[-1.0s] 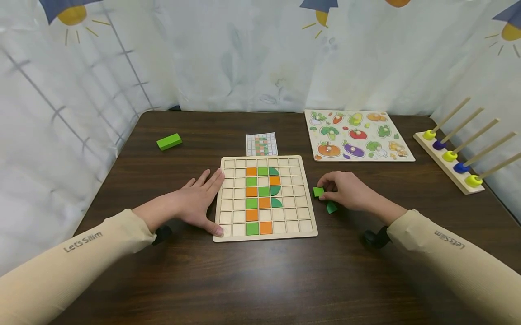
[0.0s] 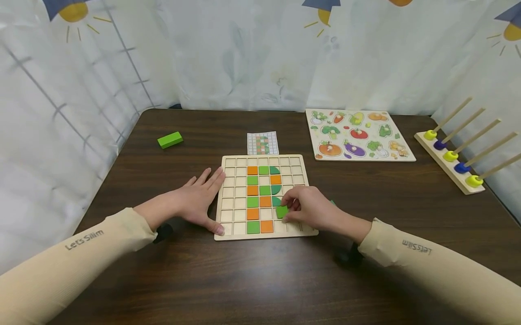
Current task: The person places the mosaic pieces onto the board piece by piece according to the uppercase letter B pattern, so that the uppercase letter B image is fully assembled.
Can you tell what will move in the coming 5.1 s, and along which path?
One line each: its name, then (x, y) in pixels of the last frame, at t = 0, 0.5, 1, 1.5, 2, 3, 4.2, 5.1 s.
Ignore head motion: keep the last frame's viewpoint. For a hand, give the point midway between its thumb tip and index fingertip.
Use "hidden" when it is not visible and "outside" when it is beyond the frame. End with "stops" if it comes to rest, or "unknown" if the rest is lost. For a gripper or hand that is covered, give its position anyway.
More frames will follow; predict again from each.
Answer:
dark green quarter-circle tile: (333, 206) (333, 206) (333, 206) (333, 206) (333, 206) (332, 209) (285, 217) (279, 225)
right hand: (275, 217) (272, 216) (271, 217) (283, 209) (323, 200) (328, 212) (282, 217) (275, 227)

